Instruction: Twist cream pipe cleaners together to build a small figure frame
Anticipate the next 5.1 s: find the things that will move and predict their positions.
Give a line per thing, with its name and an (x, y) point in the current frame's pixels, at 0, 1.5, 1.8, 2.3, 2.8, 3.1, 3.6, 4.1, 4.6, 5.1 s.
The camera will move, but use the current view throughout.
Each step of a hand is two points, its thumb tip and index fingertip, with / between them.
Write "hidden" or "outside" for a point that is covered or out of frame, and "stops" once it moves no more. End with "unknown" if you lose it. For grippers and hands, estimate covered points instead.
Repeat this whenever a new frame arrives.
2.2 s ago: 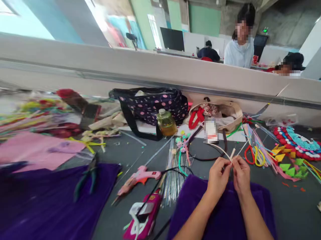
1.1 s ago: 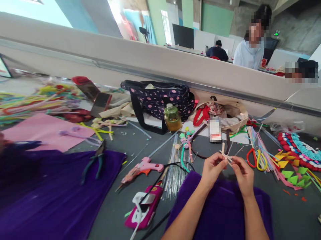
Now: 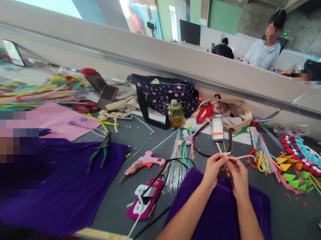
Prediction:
cream pipe cleaner figure frame with thin wire: (229, 157) (225, 164) (224, 165) (226, 164) (226, 166) (224, 166) (222, 165) (221, 163) (222, 163) (225, 159)
left hand: (229, 158)/(227, 160) (224, 154)/(223, 156) (225, 154)/(223, 157) (226, 155)/(225, 157) (229, 157)/(227, 160) (228, 157)/(227, 159) (227, 156)/(227, 159) (225, 154)/(224, 157) stops
right hand: (227, 162)/(227, 157) (225, 165)/(224, 162) (227, 166)/(223, 163) (228, 163)/(227, 163) (228, 164)/(228, 166) (228, 164)/(228, 167) (227, 165)/(227, 167) (229, 165)/(223, 166) (228, 167)/(225, 162) (227, 168)/(226, 161)

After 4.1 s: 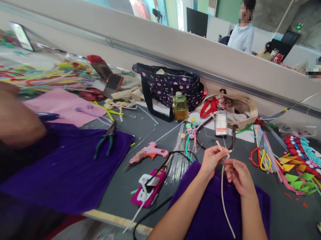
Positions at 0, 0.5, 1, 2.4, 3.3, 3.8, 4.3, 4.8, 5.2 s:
cream pipe cleaner figure frame with thin wire: (224, 159) (225, 159) (228, 155) (230, 155) (227, 156) (228, 155) stops
left hand: (229, 150)/(227, 153) (228, 150)/(227, 153) (228, 150)/(226, 151) (229, 152)/(228, 155) (234, 159)/(232, 157) (234, 159)/(231, 159) (235, 159)/(232, 159) (234, 159)/(231, 157) (233, 158)/(231, 156)
right hand: (232, 161)/(226, 162) (231, 163)/(228, 159) (230, 164)/(229, 157) (233, 163)/(228, 159) (235, 163)/(231, 157) (234, 161)/(232, 161) (235, 162)/(234, 162) (233, 160)/(232, 160) (234, 160)/(232, 160)

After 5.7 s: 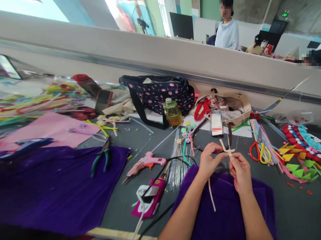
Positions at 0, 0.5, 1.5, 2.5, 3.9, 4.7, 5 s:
cream pipe cleaner figure frame with thin wire: (228, 153) (231, 150) (231, 153) (235, 157) stops
left hand: (227, 154)/(224, 153) (232, 158)/(230, 150) (233, 162)/(233, 157) (233, 164)/(232, 158) (234, 162)/(232, 156) (232, 159)/(227, 143) (234, 161)/(233, 154)
right hand: (231, 158)/(231, 159) (233, 158)/(233, 156) (233, 157)/(227, 154) (237, 158)/(236, 160) stops

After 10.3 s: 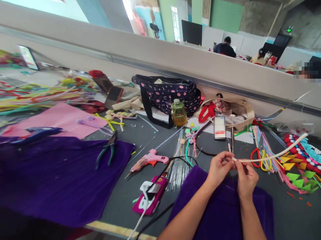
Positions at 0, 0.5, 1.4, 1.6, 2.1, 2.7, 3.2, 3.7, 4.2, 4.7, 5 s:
cream pipe cleaner figure frame with thin wire: (238, 160) (238, 159) (237, 159) (236, 160) (237, 159) (240, 162) (240, 164) (240, 164) (241, 165) (238, 163) (243, 169)
left hand: (237, 162)/(234, 157) (236, 162)/(234, 156) (234, 163)/(232, 158) (235, 164)/(233, 161) (237, 164)/(233, 161) (238, 165)/(234, 164) (236, 164)/(233, 164) (235, 164)/(232, 163) (240, 168)/(236, 166) (237, 167)/(236, 167) (240, 173)/(242, 173)
right hand: (237, 162)/(237, 164) (238, 161)/(238, 160) (237, 161)/(236, 163) (236, 163)/(235, 165) (238, 162)/(236, 163) (243, 160)/(242, 160) (249, 160)/(255, 153) (247, 160)/(251, 152) (252, 160)/(254, 153) (247, 157)/(245, 157) (245, 161)/(242, 159)

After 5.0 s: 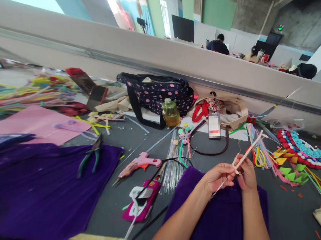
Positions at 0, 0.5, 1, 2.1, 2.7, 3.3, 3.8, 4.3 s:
cream pipe cleaner figure frame with thin wire: (237, 167) (237, 164) (234, 162) (236, 167) (234, 162) stops
left hand: (234, 171)/(237, 172) (237, 168)/(234, 163) (235, 164)/(233, 163) (238, 174)/(235, 169) (235, 165)/(230, 162) (233, 164)/(228, 164) stops
right hand: (239, 160)/(237, 157) (239, 158)/(239, 155) (237, 159)/(236, 156) (238, 158)/(238, 161) (238, 156)/(238, 160) (248, 155)/(246, 155) (245, 154)/(246, 150) (246, 154)/(248, 148)

